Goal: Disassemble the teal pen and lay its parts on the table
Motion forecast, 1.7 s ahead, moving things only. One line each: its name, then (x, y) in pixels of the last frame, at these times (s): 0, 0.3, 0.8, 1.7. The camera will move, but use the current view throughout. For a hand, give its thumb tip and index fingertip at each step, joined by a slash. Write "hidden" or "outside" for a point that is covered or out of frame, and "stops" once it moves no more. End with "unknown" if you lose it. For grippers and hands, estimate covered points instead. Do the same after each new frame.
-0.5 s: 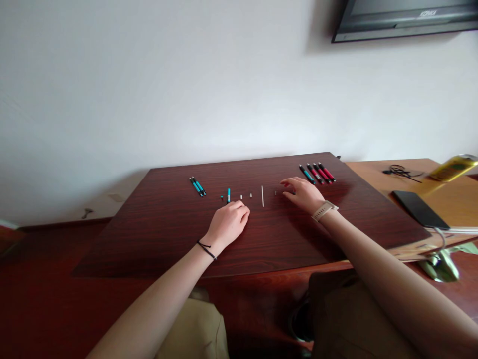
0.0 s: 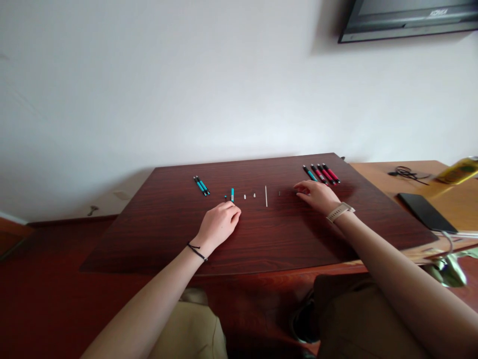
left hand: (238, 213)/(240, 217) (254, 206)/(255, 211) (261, 195)/(258, 200) (256, 185)/(258, 197)
right hand: (298, 194)/(294, 189) (280, 186)/(278, 184) (266, 182)/(267, 182) (266, 182)/(268, 185)

